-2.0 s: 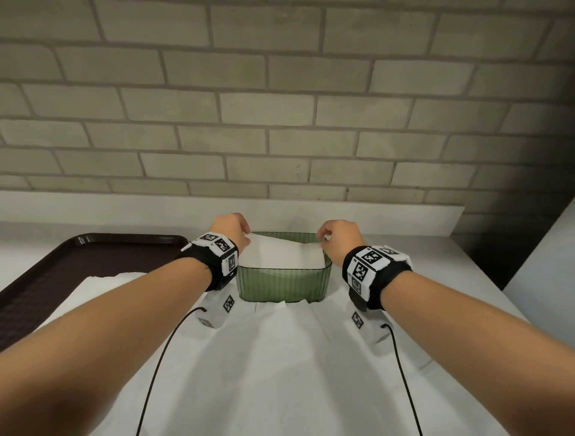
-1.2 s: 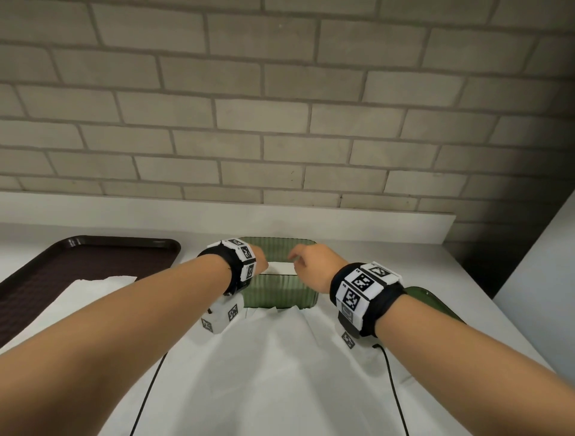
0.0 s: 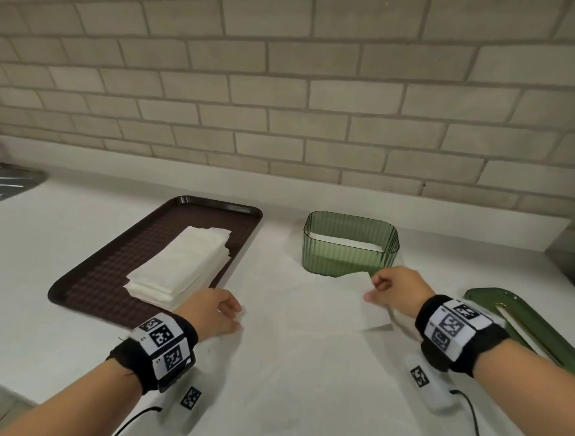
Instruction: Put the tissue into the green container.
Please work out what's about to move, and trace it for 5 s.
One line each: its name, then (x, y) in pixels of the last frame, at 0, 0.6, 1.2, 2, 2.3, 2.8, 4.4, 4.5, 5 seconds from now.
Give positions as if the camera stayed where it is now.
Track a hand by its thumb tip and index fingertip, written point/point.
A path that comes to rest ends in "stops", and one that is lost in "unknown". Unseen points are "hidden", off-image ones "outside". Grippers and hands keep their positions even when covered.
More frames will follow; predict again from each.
white tissue sheet: (340, 301) (384, 224) (355, 231) (345, 240) (350, 241) (350, 241) hidden hidden hidden
white tissue sheet: hidden (270, 320) (260, 296) (273, 322) (276, 310) (297, 289) (349, 237) (348, 240) (356, 246)
left hand: (241, 323)/(240, 313) (242, 315)/(241, 311) (233, 265)/(236, 271) (249, 335)/(238, 308) (251, 327)/(249, 323) (280, 309)/(283, 302) (318, 227)/(311, 214) (319, 227)/(314, 214) (340, 244)/(332, 249)
right hand: (366, 294)/(377, 296) (426, 222)/(428, 219) (386, 230)/(387, 226) (378, 234)/(376, 226) (372, 296)/(371, 299) (329, 278)/(321, 289) (385, 237)/(381, 225) (387, 236)/(381, 231) (355, 261)/(367, 260)

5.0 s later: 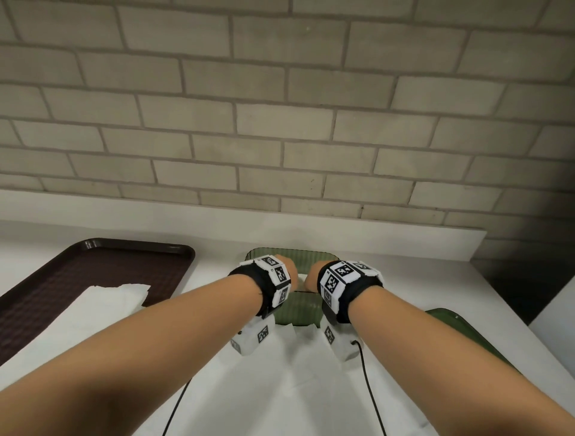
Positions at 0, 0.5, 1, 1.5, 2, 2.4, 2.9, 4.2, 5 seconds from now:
white tissue sheet: hidden hidden hidden hidden outside outside (353, 430) (296, 251) (302, 276)
white tissue sheet: hidden hidden hidden hidden hidden hidden outside (169, 370) (209, 270)
left hand: (284, 284)/(275, 292) (282, 273)/(272, 279) (233, 393)/(230, 385) outside/(160, 421) outside outside/(163, 430) (144, 434)/outside (167, 352)/(164, 352) (177, 249)/(180, 252)
right hand: (303, 293)/(316, 291) (317, 272)/(319, 281) (383, 426)/(375, 392) outside/(344, 395) outside/(357, 420) outside (396, 401)/(392, 388) (324, 223)/(319, 223) (321, 271)/(325, 250)

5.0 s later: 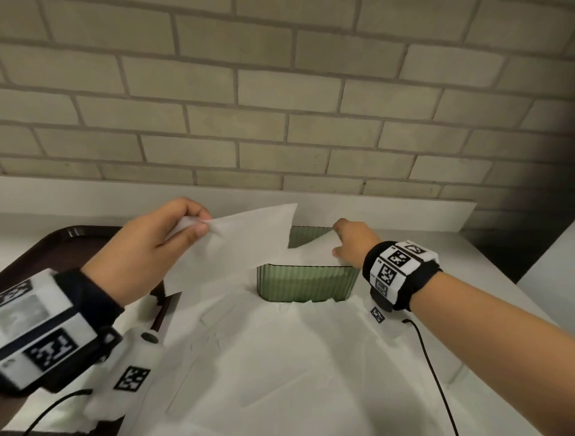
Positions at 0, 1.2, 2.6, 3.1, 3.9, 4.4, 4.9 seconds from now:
white tissue sheet: (235, 247) (305, 251) (269, 256) (269, 256) hidden hidden hidden
white tissue sheet: hidden hidden (327, 240) (305, 242) (300, 260) stops
left hand: (205, 224)/(209, 228) (296, 221)/(287, 206) (226, 384)/(241, 330) (230, 384)/(239, 330) (240, 335)/(241, 330) (243, 332)/(239, 326) (303, 319)/(284, 298)
right hand: (335, 246)/(336, 226) (352, 247)/(351, 241) (374, 231)/(372, 231) (348, 240)/(347, 233) (332, 261)/(324, 265) (321, 352)/(335, 317) (336, 328)/(340, 313)

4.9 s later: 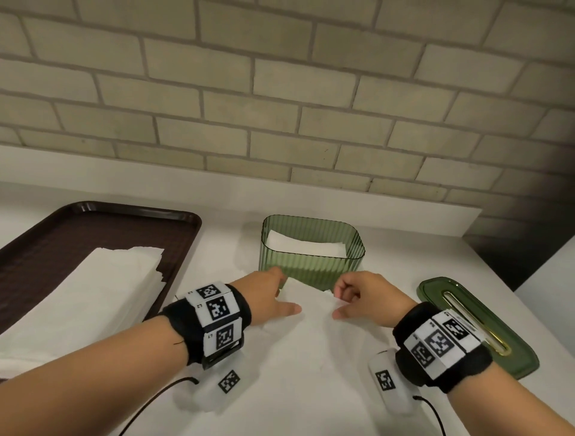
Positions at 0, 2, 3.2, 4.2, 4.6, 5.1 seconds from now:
white tissue sheet: (307, 310) (315, 249) (340, 260) stops
white tissue sheet: hidden hidden hidden (385, 386) (390, 377) (409, 288)
white tissue sheet: hidden hidden hidden outside outside (321, 413)
left hand: (302, 304)/(284, 284) (299, 245)/(293, 255) (317, 392)/(311, 369) (324, 411)/(318, 376) (330, 408)/(322, 375) (313, 350)/(313, 326)
right hand: (332, 316)/(337, 302) (329, 245)/(335, 255) outside/(481, 427) (387, 367)/(386, 341) (394, 359)/(410, 351) (445, 273)/(440, 273)

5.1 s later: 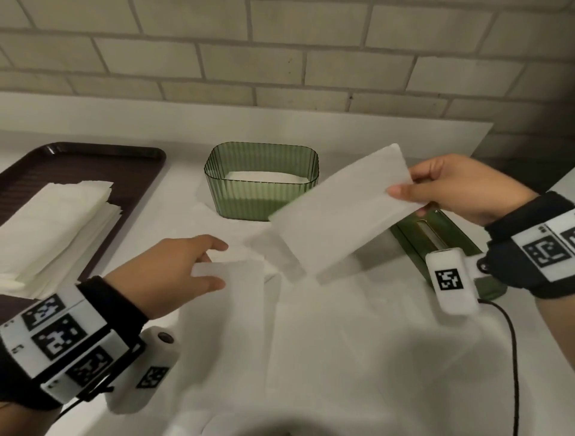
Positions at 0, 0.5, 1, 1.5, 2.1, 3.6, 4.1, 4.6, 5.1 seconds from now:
white tissue sheet: (346, 210) (303, 150) (265, 155) (269, 174) (263, 178) hidden hidden hidden hidden
white tissue sheet: (225, 324) (206, 314) (177, 264) (169, 198) (261, 148) (286, 177) (263, 171) stops
white tissue sheet: hidden hidden hidden hidden hidden hidden (322, 279) (360, 178) (333, 129)
left hand: (231, 271)/(235, 249) (190, 261)/(192, 273) (118, 229)/(134, 219) (102, 169)/(115, 170) (222, 135)/(223, 136) (271, 181)/(247, 180) (293, 195)/(296, 199) (294, 270)/(282, 263) (293, 255)/(281, 249)
right hand: (389, 192)/(383, 192) (345, 151)/(344, 150) (298, 160)/(297, 160) (306, 159)/(312, 160) (345, 197)/(345, 190) (329, 305)/(330, 252) (327, 283)/(338, 267) (401, 165)/(393, 160) (378, 138)/(371, 133)

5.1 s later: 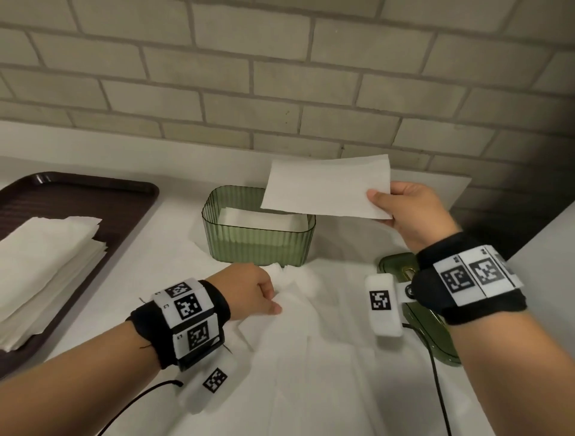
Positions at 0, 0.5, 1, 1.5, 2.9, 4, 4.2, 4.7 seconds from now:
white tissue sheet: (328, 187) (265, 203) (250, 216) (250, 216) hidden hidden hidden hidden
white tissue sheet: (270, 310) (230, 291) (180, 236) (256, 197) (289, 218) (290, 225) (273, 223) (266, 219)
left hand: (283, 305)/(271, 298) (203, 253)/(201, 257) (136, 209)/(139, 207) (217, 184)/(212, 189) (283, 224)/(268, 208) (281, 233)/(278, 206) (244, 233)/(240, 212) (270, 189)/(268, 181)
right hand: (369, 194)/(362, 188) (303, 201)/(302, 190) (292, 192)/(298, 167) (342, 207)/(327, 203) (310, 314)/(325, 279) (311, 314)/(326, 275) (311, 315)/(325, 276) (313, 307)/(324, 284)

